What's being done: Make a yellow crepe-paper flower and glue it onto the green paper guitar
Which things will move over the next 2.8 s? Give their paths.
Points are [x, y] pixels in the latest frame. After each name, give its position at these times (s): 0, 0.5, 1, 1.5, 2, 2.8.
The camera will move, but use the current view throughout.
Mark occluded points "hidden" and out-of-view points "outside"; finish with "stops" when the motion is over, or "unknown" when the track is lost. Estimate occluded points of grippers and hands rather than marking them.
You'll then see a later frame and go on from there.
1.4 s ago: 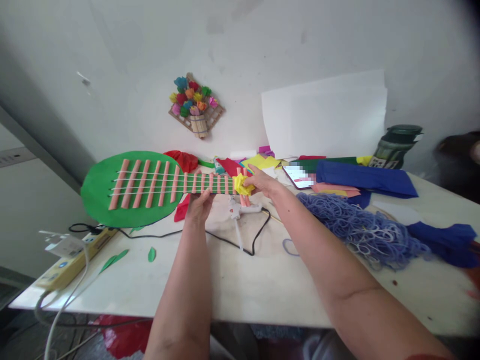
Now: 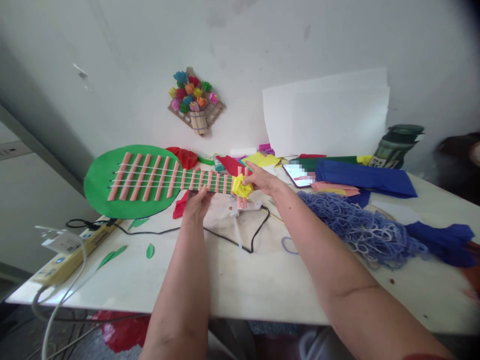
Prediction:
green paper guitar: [162, 181] [167, 181] [164, 181] [164, 181] [170, 183] [175, 184]

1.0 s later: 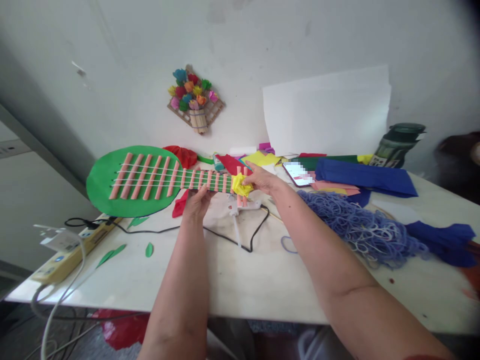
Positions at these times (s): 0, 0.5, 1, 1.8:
green paper guitar: [163, 180] [162, 179] [169, 182] [173, 183]

